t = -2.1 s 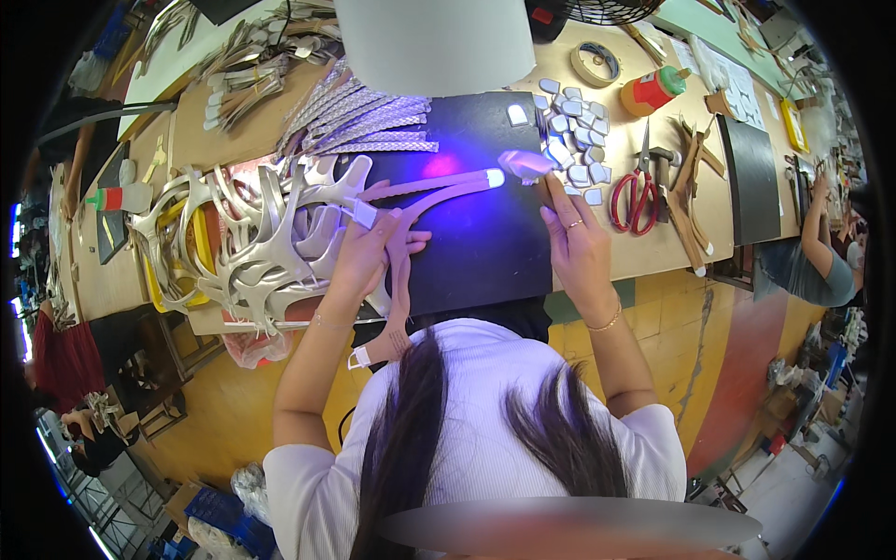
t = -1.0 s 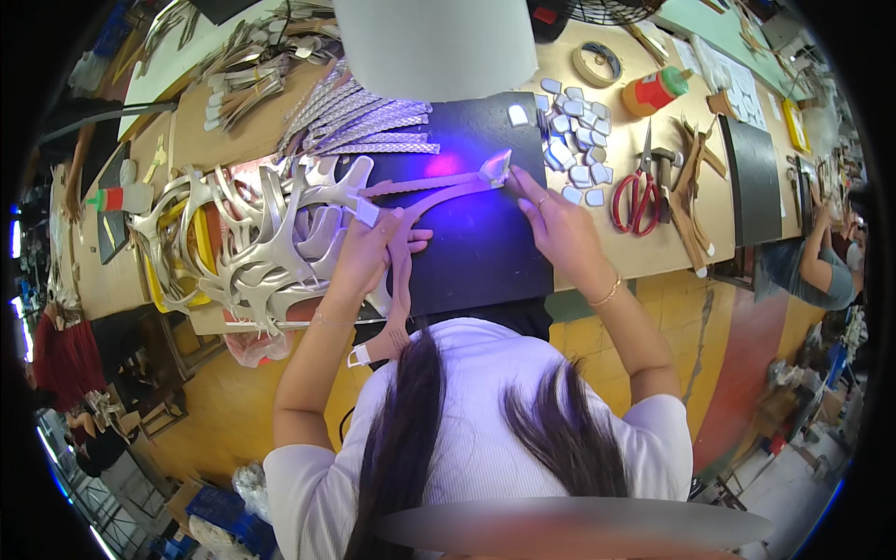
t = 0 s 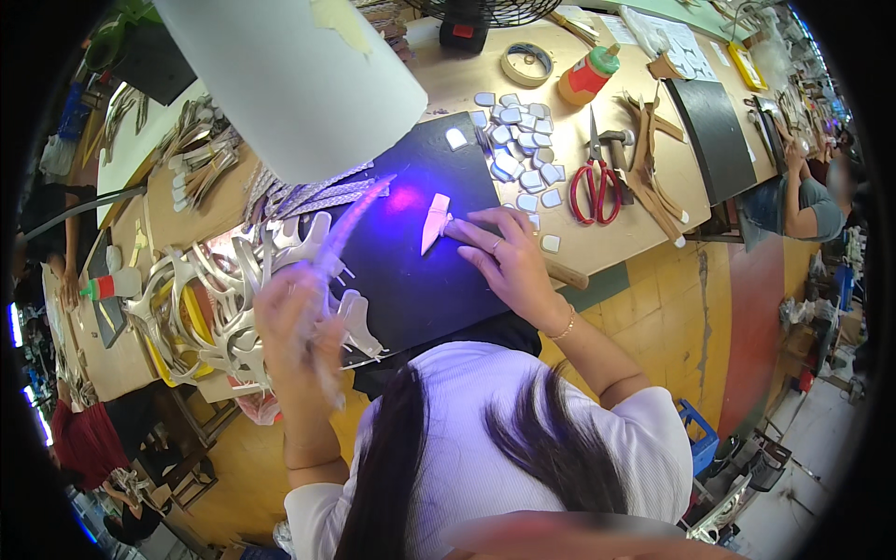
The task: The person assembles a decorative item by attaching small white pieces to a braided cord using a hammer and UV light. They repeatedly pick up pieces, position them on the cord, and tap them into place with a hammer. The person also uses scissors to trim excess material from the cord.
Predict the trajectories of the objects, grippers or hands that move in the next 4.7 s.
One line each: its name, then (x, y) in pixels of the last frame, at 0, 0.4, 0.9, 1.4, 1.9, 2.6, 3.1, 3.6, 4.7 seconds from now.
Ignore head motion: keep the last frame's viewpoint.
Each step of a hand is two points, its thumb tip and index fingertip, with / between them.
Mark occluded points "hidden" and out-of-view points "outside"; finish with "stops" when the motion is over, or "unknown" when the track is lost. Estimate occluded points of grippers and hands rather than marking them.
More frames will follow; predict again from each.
sandal upper with attached braid and tan backing: (325, 266) (443, 254) (444, 258) (458, 259) (444, 253) (424, 266) (425, 272) (423, 282) (424, 286)
red-handled scissors: (595, 171) (595, 171) (595, 171) (595, 171) (601, 172) (507, 298) (513, 302) (505, 301) (504, 301)
left hand: (349, 315)/(320, 269) (450, 342)/(448, 265) (432, 197)/(437, 190) (412, 206)/(432, 195) (424, 219)/(422, 192) (394, 238)/(377, 213) (398, 242)/(374, 212) (395, 248)/(375, 217) (385, 252)/(374, 225)
right hand: (469, 249)/(458, 217) (437, 232)/(421, 212) (440, 262)/(431, 248) (548, 202)/(553, 184) (598, 203)/(612, 173) (510, 361)/(488, 293) (514, 364)/(500, 291) (488, 363)/(499, 291) (488, 354)/(487, 292)

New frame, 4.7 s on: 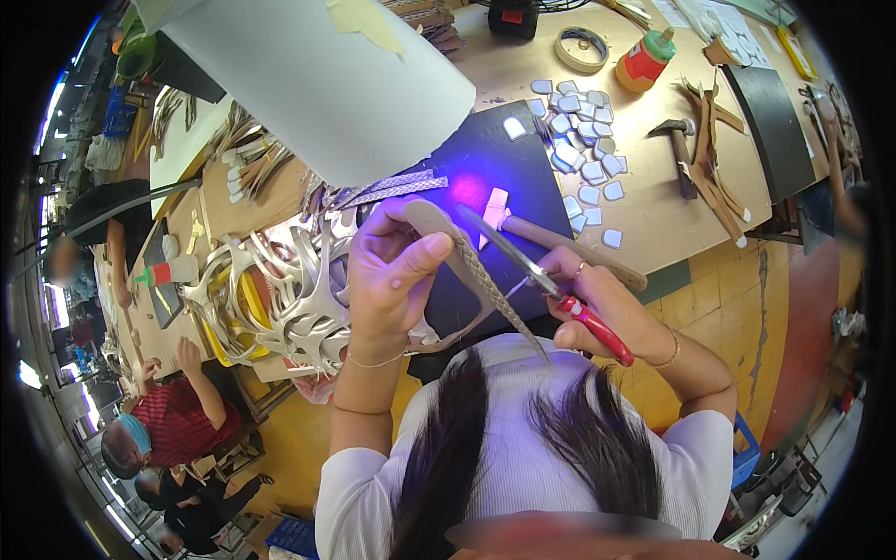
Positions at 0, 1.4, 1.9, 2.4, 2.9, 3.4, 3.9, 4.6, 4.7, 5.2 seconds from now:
sandal upper with attached braid and tan backing: (473, 283) (561, 261) (586, 259) (853, 210) (779, 141) (711, 125) (671, 139) stops
red-handled scissors: (559, 295) (659, 200) stops
silver branched sandal upper: hidden hidden hidden hidden hidden hidden (316, 287) (293, 309) (277, 314) (484, 277)
left hand: (438, 245)/(428, 216) (500, 195)/(440, 118) (496, 213)/(445, 145) (510, 251)/(511, 205) (494, 250)/(501, 223) (499, 276)/(502, 254) (331, 297)/(327, 292) (287, 293)/(276, 290) (284, 308)/(268, 305) (484, 259)/(475, 243)
right hand: (538, 350)/(543, 284) (655, 213)/(675, 193) (541, 299)/(553, 284) (857, 198)/(850, 180) (808, 133)/(786, 127) (726, 100)/(724, 95) (531, 237)/(530, 210) (531, 224)/(531, 197) (530, 224)/(532, 197) (504, 193)/(508, 177)

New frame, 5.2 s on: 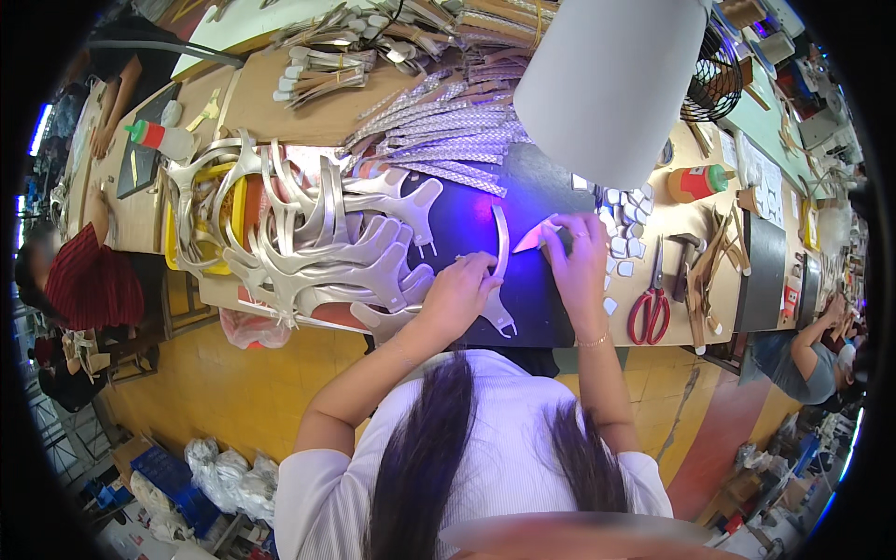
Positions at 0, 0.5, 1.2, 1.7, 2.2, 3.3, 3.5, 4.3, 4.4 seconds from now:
silver branched sandal upper: (490, 297) (483, 303) (476, 302) (477, 303) (471, 320) (471, 326) stops
silver braided strip: (451, 176) (447, 179) (472, 188) (647, 290) (498, 279) (500, 294) (492, 280) stops
left hand: (496, 281)/(494, 263) (491, 282)/(495, 265) (463, 200)/(470, 176) (481, 234)/(484, 210) (479, 290)/(480, 269) (479, 282)/(488, 251) stops
right hand: (543, 232)/(553, 220) (501, 203)/(507, 191) (517, 206)/(521, 198) (662, 258)/(667, 242) (495, 226)/(497, 209) (495, 270)/(498, 243) (488, 285)/(497, 252) (480, 284)/(496, 249) (480, 286)/(496, 253)

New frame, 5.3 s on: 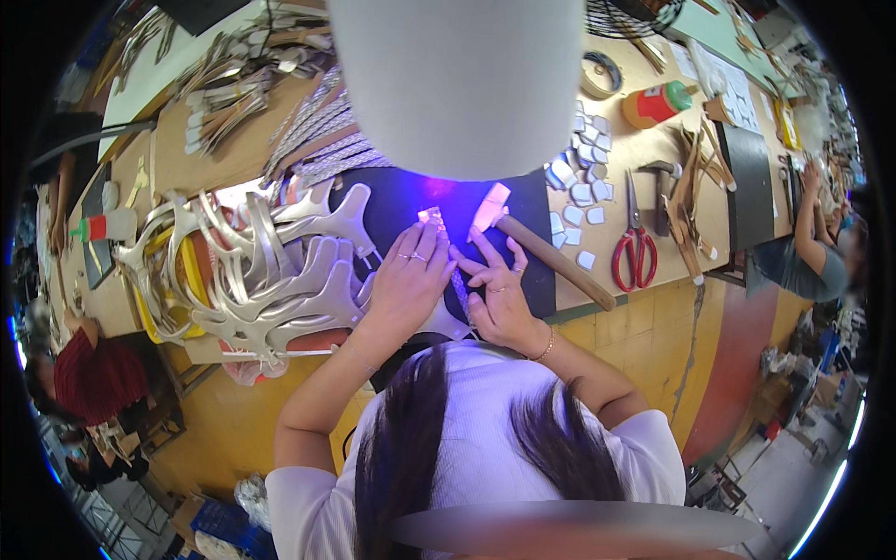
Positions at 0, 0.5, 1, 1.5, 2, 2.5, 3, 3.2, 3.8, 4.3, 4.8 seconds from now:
silver branched sandal upper: (440, 319) (442, 320) (442, 325) (441, 328) (443, 328) (444, 329) (445, 328) (447, 329) (444, 329) (439, 328) (420, 324)
small white rounded tab: hidden hidden hidden hidden (433, 200) (429, 209) (429, 211) (428, 213) (428, 212) (431, 212) (446, 213)
right hand: (472, 288)/(476, 283) (473, 276)/(474, 265) (508, 127)/(504, 121) (520, 113)/(518, 97) (442, 194)/(437, 186) (436, 204)/(434, 197) (439, 207)/(433, 197) (436, 206)/(432, 199) (435, 203)/(429, 195) (440, 206)/(438, 199) (452, 208)/(452, 196)

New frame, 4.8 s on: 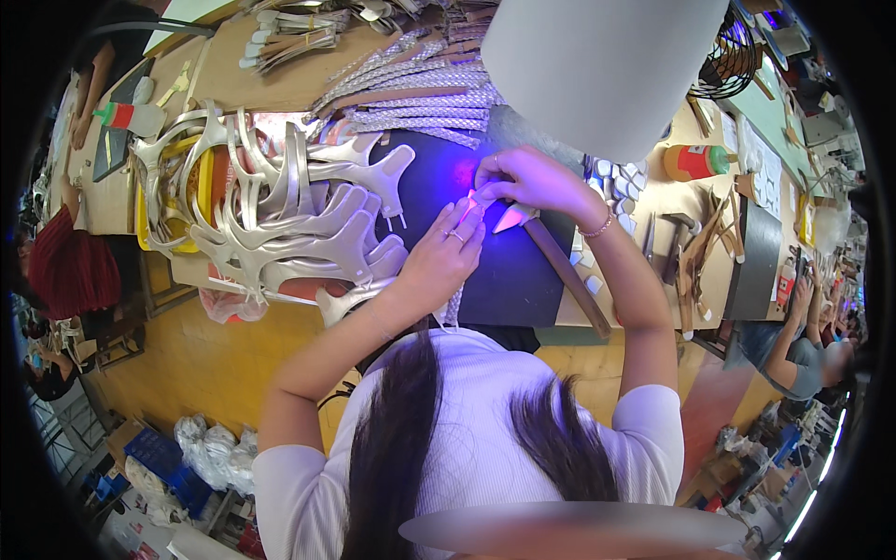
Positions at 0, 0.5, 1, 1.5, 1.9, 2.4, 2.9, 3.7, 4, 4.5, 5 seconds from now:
silver branched sandal upper: (420, 301) (422, 302) (424, 293) (140, 455) (371, 159) (390, 223) stops
silver braided strip: (462, 277) (461, 277) (484, 276) (466, 280) (458, 297) (451, 301) (466, 279) (457, 274) (470, 307) (460, 280) (423, 253)
small white rounded tab: (482, 199) (489, 207) (523, 223) (521, 250) (516, 279) (511, 287) (512, 259) (509, 258) (518, 298) (510, 282) (503, 253)
left hand: (474, 253)/(478, 226) (474, 252)/(479, 218) (443, 270)/(434, 227) unknown
right hand: (484, 198)/(487, 187) (493, 205)/(495, 194) (521, 227)/(523, 217) (521, 251)/(530, 243) (508, 282)/(511, 270) (502, 289)/(505, 278) (504, 267)/(522, 245) (508, 270)/(518, 251) (519, 302)/(531, 296) (509, 279)/(518, 280) (508, 252)/(514, 247)

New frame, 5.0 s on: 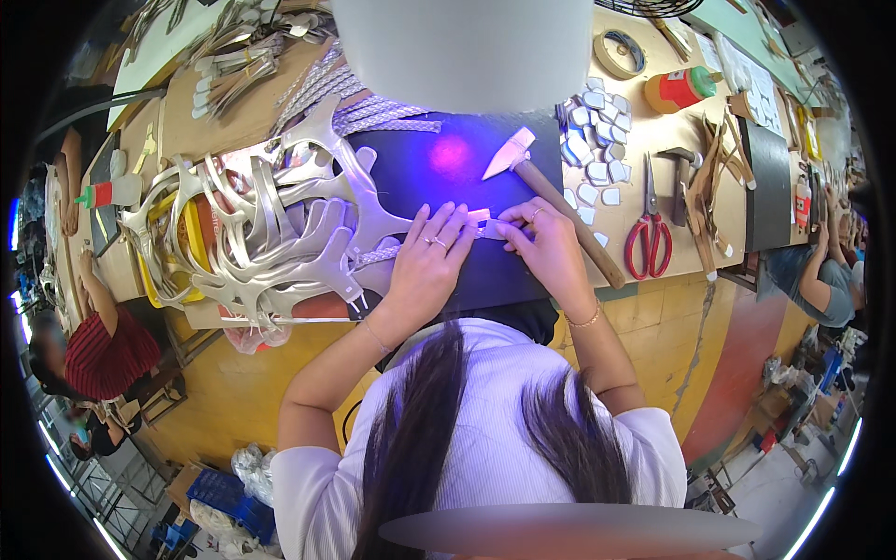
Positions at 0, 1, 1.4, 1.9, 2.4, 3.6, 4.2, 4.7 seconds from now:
small white rounded tab: (494, 230) (516, 256) (504, 249) (509, 231) (495, 227) stops
left hand: (459, 251)/(469, 223) (466, 261)/(476, 234) (465, 255)/(476, 228) (468, 255)/(476, 227) (471, 253)/(477, 225) (474, 263)/(479, 225) (474, 271)/(489, 240) (474, 270)/(497, 238)
right hand: (499, 227)/(505, 221) (517, 263)/(520, 253) (508, 254)/(512, 246) (511, 236)/(510, 220) (500, 235)/(498, 221) (499, 230)/(505, 220) (502, 230)/(508, 219) (504, 226)/(511, 216)

